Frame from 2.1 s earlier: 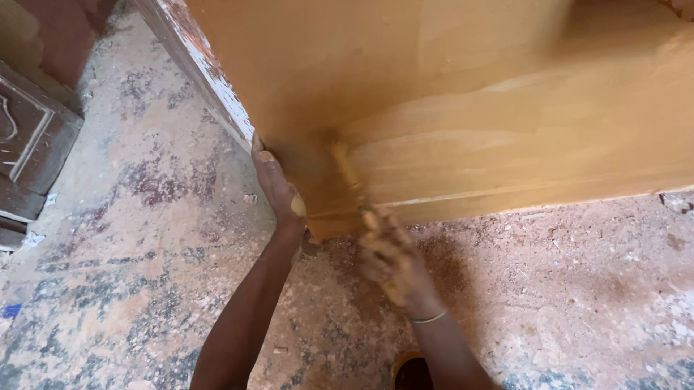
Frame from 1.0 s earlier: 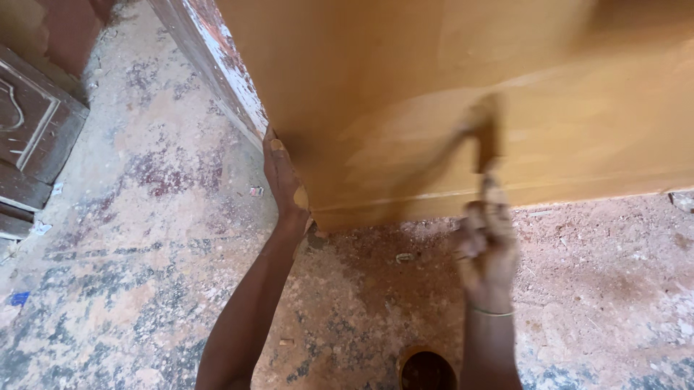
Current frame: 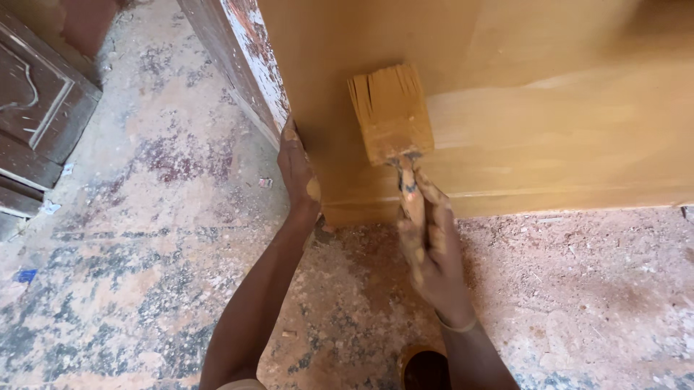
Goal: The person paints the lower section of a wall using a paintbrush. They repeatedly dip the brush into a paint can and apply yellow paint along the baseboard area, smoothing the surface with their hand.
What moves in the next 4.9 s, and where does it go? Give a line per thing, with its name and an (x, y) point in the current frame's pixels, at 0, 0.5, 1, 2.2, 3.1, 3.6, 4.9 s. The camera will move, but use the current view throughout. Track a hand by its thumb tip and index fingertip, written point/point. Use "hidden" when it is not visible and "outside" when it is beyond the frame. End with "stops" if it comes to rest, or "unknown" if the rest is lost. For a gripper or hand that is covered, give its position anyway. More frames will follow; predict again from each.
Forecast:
wide paintbrush coated in yellow paint: (400, 149) (365, 241) (356, 165) (403, 216) (553, 147) (423, 225) (464, 222)
left hand: (291, 133)/(300, 105) (288, 135)/(303, 109) (279, 135)/(301, 116) (290, 136)/(298, 109) (311, 134)/(287, 109) (302, 135)/(284, 111) (312, 132)/(286, 114)
right hand: (406, 223)/(410, 191) (368, 259)/(370, 238) (371, 224)/(367, 204) (406, 247)/(411, 245) (501, 226)/(530, 205) (422, 260)/(437, 241) (473, 260)/(474, 229)

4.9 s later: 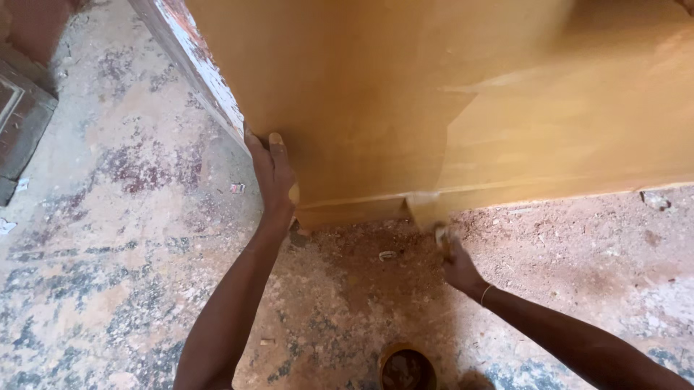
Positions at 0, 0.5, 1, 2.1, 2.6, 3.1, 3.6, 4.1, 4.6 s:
wide paintbrush coated in yellow paint: (434, 221) (514, 137) (446, 237) (506, 222) (414, 223) (616, 181) (460, 180) (453, 222) (490, 182)
right hand: (444, 258)/(443, 228) (521, 209)/(529, 174) (449, 262)/(450, 244) (504, 247)/(505, 240) (425, 256)/(423, 237) (583, 195)/(597, 200) (465, 235)/(466, 205) (466, 237)/(446, 241) (492, 220)/(499, 222)

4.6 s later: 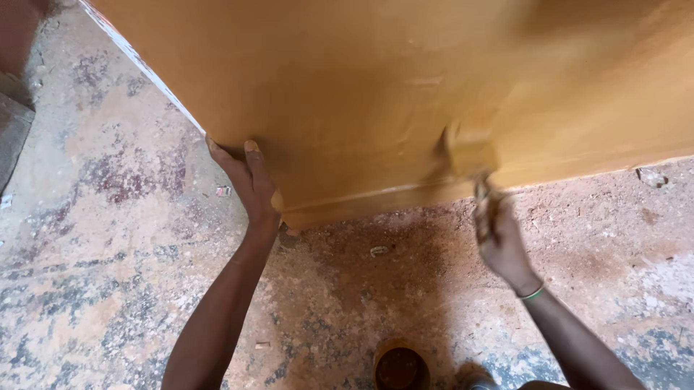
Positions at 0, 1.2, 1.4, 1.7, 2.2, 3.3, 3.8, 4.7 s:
wide paintbrush coated in yellow paint: (476, 167) (454, 216) (456, 166) (501, 69) (407, 213) (402, 219) (301, 234) (290, 239)
left hand: (250, 144)/(211, 126) (245, 142)/(208, 123) (247, 141)/(210, 124) (248, 142)/(215, 125) (244, 140)/(214, 127) (247, 137)/(231, 119) (244, 135)/(228, 126) (244, 137)/(224, 125)
right hand: (480, 206)/(487, 209) (466, 247)/(458, 227) (472, 215)/(462, 189) (503, 157)/(516, 104) (415, 249)/(418, 219) (341, 253)/(341, 224) (320, 256)/(320, 247) (314, 248)/(311, 249)

